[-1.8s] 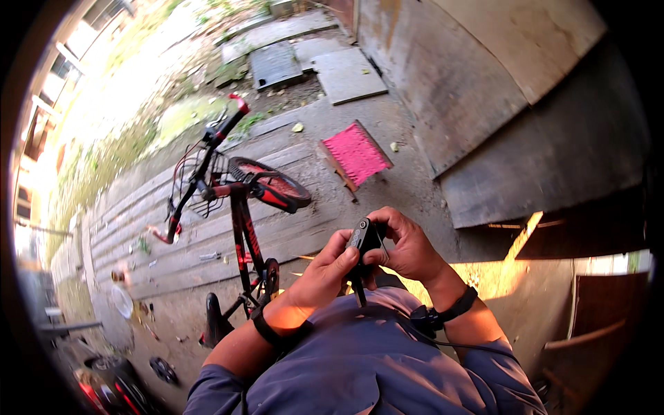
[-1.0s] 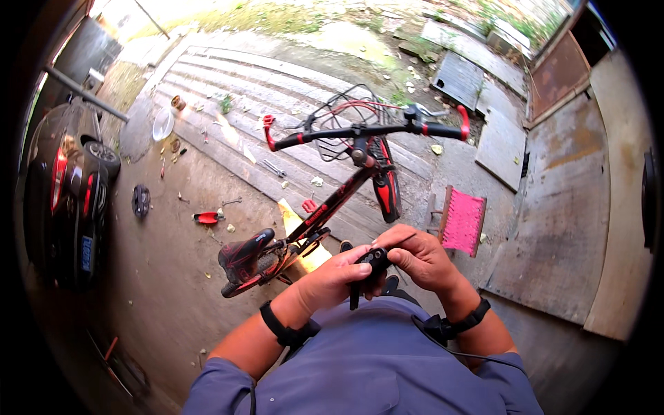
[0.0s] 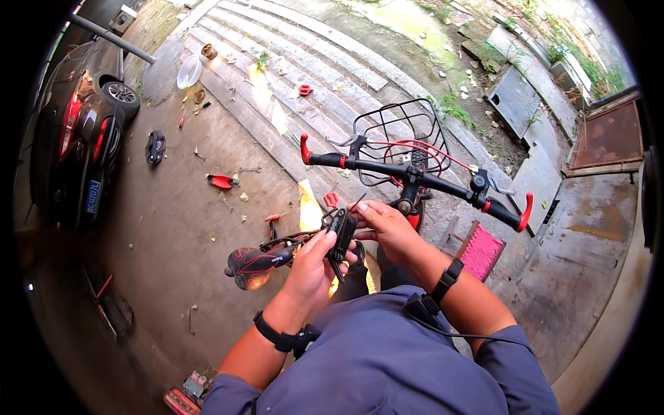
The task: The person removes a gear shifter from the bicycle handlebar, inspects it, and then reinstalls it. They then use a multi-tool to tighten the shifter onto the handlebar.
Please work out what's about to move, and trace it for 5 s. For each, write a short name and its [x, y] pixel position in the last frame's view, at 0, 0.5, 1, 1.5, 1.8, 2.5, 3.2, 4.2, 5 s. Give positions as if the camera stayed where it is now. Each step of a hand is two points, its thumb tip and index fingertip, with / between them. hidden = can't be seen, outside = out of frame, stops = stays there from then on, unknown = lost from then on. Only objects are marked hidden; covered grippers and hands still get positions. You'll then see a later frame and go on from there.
black folding multi-tool: [340, 230] [324, 185] [322, 186] [323, 190] [323, 192] [321, 186] [325, 185] [321, 159] [320, 157]
left hand: [330, 233]/[346, 229] [323, 186]/[321, 187] [325, 185]/[317, 188] [328, 190]/[315, 193] [328, 197]/[309, 184] [328, 186]/[319, 190] [334, 197]/[315, 172] [306, 170]/[324, 150] [312, 165]/[329, 148]
right hand: [359, 204]/[347, 209] [373, 167]/[370, 151] [374, 164]/[370, 145] [376, 168]/[368, 152] [376, 171]/[367, 153] [374, 171]/[366, 156] [374, 174]/[366, 157] [374, 174]/[364, 159] [320, 174]/[320, 153]

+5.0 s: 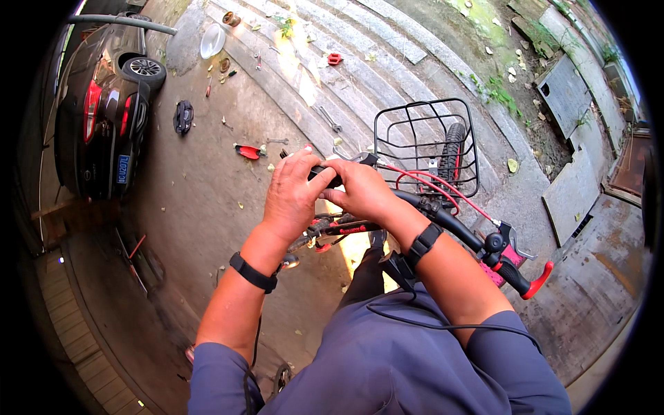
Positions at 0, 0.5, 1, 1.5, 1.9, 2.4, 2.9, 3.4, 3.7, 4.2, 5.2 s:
black folding multi-tool: [324, 175] [320, 166] [358, 193] [340, 200] [340, 200] [336, 205] [329, 196] [324, 197] [325, 198] [316, 194] [337, 214]
left hand: [314, 185]/[332, 168] [333, 176]/[311, 152] [338, 196]/[363, 173] [328, 191]/[338, 188] [335, 189]/[340, 188] [333, 196]/[338, 187] [337, 205]/[327, 179] [330, 210]/[326, 177] [329, 209]/[324, 177] [327, 206]/[318, 181] [336, 189]/[346, 198]
right hand: [323, 193]/[326, 167] [326, 192]/[334, 174] [364, 190]/[358, 166] [351, 216]/[352, 196] [364, 196]/[353, 199] [357, 185]/[354, 180] stops

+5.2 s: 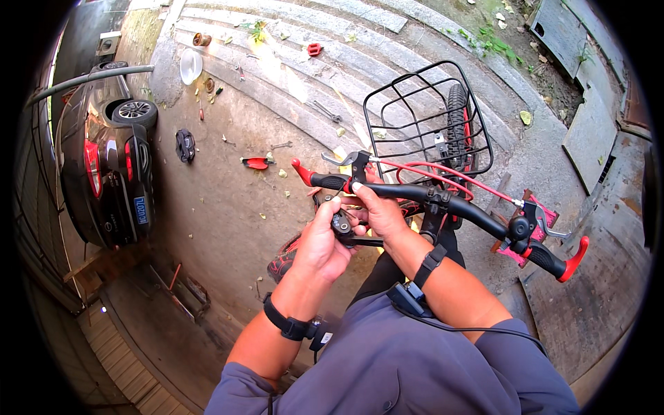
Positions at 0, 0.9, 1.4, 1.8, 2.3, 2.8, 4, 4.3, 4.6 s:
black folding multi-tool: [341, 225] [329, 211] [319, 225] [330, 226] [338, 226] [328, 211] [332, 227] stops
left hand: [334, 199]/[348, 205] [327, 217]/[320, 185] [328, 212]/[327, 204] [333, 208]/[339, 206] [341, 206]/[346, 208] [324, 221]/[320, 186] [333, 206]/[343, 208] [340, 205]/[350, 209] [342, 210]/[342, 207]

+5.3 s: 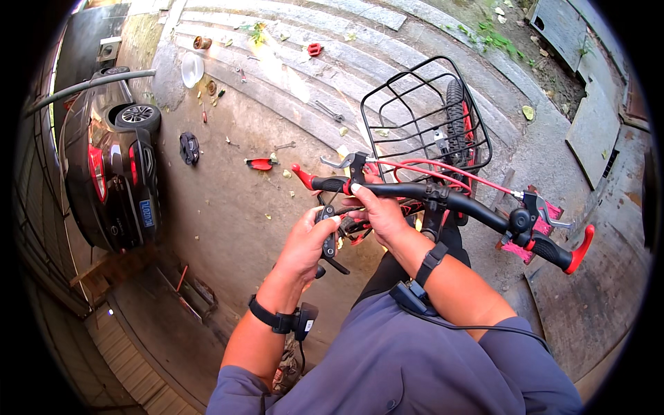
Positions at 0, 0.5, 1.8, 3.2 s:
black folding multi-tool: [328, 231] [334, 229] [333, 226] [315, 243]
left hand: [336, 217]/[335, 215] [337, 208]/[348, 210] [328, 199]/[342, 210] [327, 240]/[314, 229]

